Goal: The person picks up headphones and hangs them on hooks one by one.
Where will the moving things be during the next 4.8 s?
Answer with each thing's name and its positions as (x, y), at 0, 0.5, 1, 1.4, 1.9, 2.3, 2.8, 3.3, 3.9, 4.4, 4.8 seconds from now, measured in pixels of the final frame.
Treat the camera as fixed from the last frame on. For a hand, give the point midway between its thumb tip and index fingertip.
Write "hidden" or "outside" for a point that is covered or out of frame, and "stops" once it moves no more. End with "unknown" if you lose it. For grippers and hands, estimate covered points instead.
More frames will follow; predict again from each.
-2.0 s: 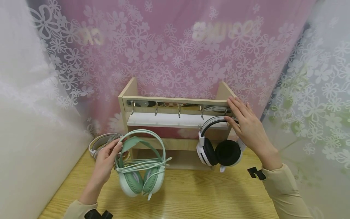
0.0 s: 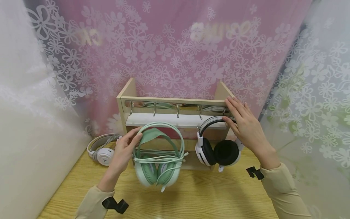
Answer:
mint green headphones: (159, 156) (162, 152) (165, 150) (167, 146) (169, 145) (171, 144) stops
left hand: (147, 130) (150, 128) (153, 125) (156, 122) (159, 121) (161, 121) (163, 122) (163, 123) (163, 124) (161, 125) (154, 124)

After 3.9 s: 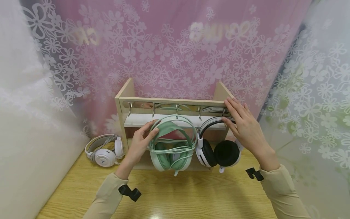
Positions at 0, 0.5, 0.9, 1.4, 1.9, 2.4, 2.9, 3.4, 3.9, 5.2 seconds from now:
left hand: (162, 125) (160, 125) (152, 125) (139, 126) (123, 128) (113, 131) (110, 135) (111, 139) (114, 145) (115, 153)

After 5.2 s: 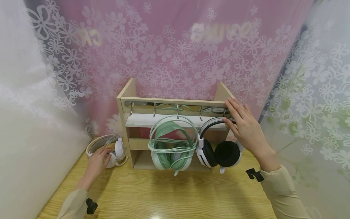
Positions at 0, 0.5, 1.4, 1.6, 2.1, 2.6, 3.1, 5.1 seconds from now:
white headphones with gray cable: (106, 151) (105, 153) (104, 160) (104, 162) (103, 165) (104, 166) (104, 166) hidden
left hand: (116, 152) (116, 156) (114, 164) (114, 166) (114, 171) (110, 164) (91, 157) unknown

